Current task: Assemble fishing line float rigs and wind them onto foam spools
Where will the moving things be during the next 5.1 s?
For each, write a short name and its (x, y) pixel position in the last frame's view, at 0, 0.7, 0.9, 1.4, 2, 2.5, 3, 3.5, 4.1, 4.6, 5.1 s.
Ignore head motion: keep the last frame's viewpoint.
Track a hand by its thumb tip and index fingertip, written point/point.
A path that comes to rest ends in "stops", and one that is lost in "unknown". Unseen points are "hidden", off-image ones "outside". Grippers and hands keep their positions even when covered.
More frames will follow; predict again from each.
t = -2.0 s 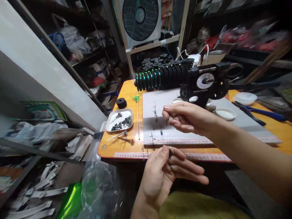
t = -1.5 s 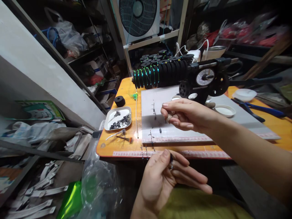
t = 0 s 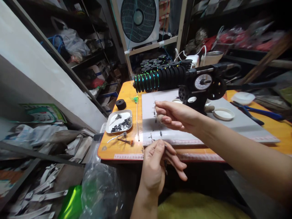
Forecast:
fishing line rig with black sinker: (164, 152) (166, 168) (168, 170) (168, 166) (155, 109) (166, 145) (165, 150) (158, 151) (158, 145) hidden hidden
fishing line rig with black sinker: (161, 133) (161, 133) (161, 133) (161, 133) (161, 133) (161, 133) (161, 133) (161, 133) (161, 132) (175, 142) (180, 180)
left hand: (162, 139)/(173, 154) (160, 152)/(175, 164) (161, 153)/(176, 166) (163, 153)/(176, 161) (157, 106)/(160, 106) (168, 137)/(169, 145) (165, 142)/(168, 150) (158, 137)/(160, 141) (156, 145)/(151, 134) (177, 141)/(187, 157) (173, 162)/(188, 181)
right hand: (153, 103)/(164, 112) (154, 104)/(162, 114) (155, 104)/(163, 113) (155, 102)/(162, 113) (152, 99)/(145, 108) (155, 104)/(161, 112) (155, 104)/(161, 114) (157, 102)/(153, 103) (158, 98)/(163, 110) (167, 102)/(178, 115) (163, 112)/(173, 122)

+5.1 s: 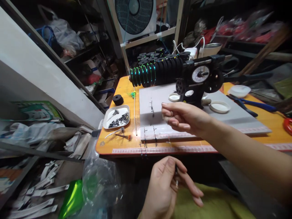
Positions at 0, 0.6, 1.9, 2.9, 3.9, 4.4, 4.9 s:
fishing line rig with black sinker: (176, 170) (171, 168) (175, 163) (173, 143) (172, 154) (166, 160) (168, 161)
left hand: (169, 154)/(183, 171) (174, 166)/(179, 157) (155, 139)/(160, 130) (168, 141)/(183, 156) (167, 148)/(186, 154) (166, 157)/(185, 166) (167, 158)/(184, 179)
right hand: (159, 106)/(170, 115) (163, 120)/(160, 129) (175, 168)/(176, 172) (161, 118)/(178, 129) (165, 114)/(180, 127) (165, 138)/(160, 144) (167, 154)/(170, 161)

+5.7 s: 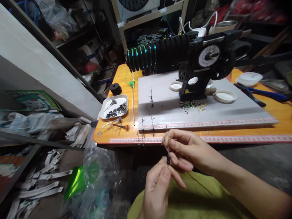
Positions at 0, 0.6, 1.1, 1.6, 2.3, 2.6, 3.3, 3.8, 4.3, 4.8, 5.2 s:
fishing line rig with black sinker: (168, 159) (169, 164) (169, 162) (164, 144) (163, 130) (168, 136) (166, 133) hidden hidden hidden (154, 142)
fishing line rig with black sinker: (151, 99) (151, 99) (151, 99) (151, 99) (151, 99) (151, 99) (151, 99) (151, 99) (162, 109) (178, 124) (176, 147)
left hand: (165, 166)/(189, 192) (166, 169)/(190, 193) (167, 168)/(192, 190) (157, 138)/(165, 137) (162, 129)/(167, 140) (167, 134)/(175, 144) (164, 130)/(166, 138) (155, 131)/(159, 126) (155, 138)/(154, 125) (178, 122)/(188, 137) (172, 139)/(186, 156)
right hand: (167, 140)/(167, 147) (165, 145)/(166, 154) (165, 144)/(165, 155) (167, 151)/(170, 155) (156, 103)/(169, 119) (161, 101)/(173, 118) (161, 102)/(173, 120) (151, 82)/(147, 77) (168, 79)/(168, 97) (173, 100)/(180, 117) (172, 104)/(180, 119)

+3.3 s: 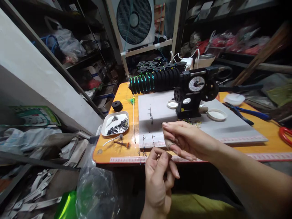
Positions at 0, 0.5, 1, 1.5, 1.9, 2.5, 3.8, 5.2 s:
fishing line rig with black sinker: (167, 153) hidden hidden hidden (157, 163) (157, 163) hidden hidden
fishing line rig with black sinker: (151, 116) (151, 116) (161, 126) (179, 144) (178, 168) (180, 178) (173, 161) (171, 160)
left hand: (165, 150)/(167, 158) (157, 150)/(159, 144) (157, 158)/(155, 143) (177, 143)/(188, 157) (173, 159)/(188, 177) (175, 165)/(193, 183) (171, 153)/(183, 167) (168, 159)/(179, 165)
right hand: (161, 124)/(173, 140) (151, 103)/(147, 98) (166, 105)/(167, 120) (171, 123)/(179, 139) (171, 126)/(179, 140) (172, 126)/(179, 140) (162, 108)/(176, 124) (166, 111)/(174, 125)

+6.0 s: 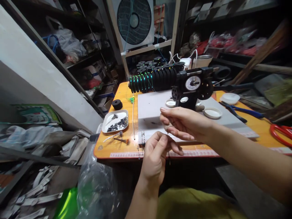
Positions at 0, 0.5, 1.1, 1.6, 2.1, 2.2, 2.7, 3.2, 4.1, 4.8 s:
fishing line rig with black sinker: (168, 146) (176, 159) (161, 160) (160, 154) (159, 149) stops
fishing line rig with black sinker and colored beads: hidden hidden hidden (162, 120) (180, 153) (174, 157) (177, 179) (174, 151) (176, 160) (173, 172)
left hand: (169, 134)/(173, 143) (172, 147)/(177, 157) (159, 146)/(156, 135) (163, 149)/(157, 134) (177, 151)/(189, 170) (172, 156)/(183, 175) (169, 164)/(185, 183) (170, 150)/(179, 145) (172, 157)/(191, 179) (166, 163)/(190, 174)
right hand: (159, 109)/(168, 122) (159, 109)/(167, 123) (160, 103)/(158, 99) (168, 101)/(171, 116) (173, 117)/(174, 130) (168, 124)/(170, 137) (167, 127)/(174, 140) (170, 128)/(166, 138) (167, 124)/(179, 138) (170, 125)/(174, 140)

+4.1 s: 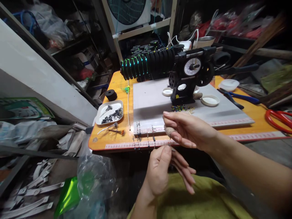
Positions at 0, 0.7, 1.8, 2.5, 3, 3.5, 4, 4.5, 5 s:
fishing line rig with black sinker and colored beads: (171, 148) (168, 160) (167, 168) (167, 171) (168, 174) (167, 174) (169, 176) (170, 175) (173, 178)
left hand: (167, 145)/(186, 166) (161, 152)/(185, 161) (164, 178)/(184, 208) (163, 179)/(187, 214) (166, 183)/(189, 216) (164, 181)/(188, 213) (166, 183)/(188, 216) (168, 179)/(190, 210) (171, 183)/(192, 212)
right hand: (162, 112)/(174, 127) (166, 113)/(170, 129) (164, 158)/(162, 165) (165, 155)/(164, 161) (163, 161)/(164, 172) (164, 159)/(163, 164) (164, 160)/(165, 169) (163, 140)/(163, 147) (167, 145)/(167, 154)

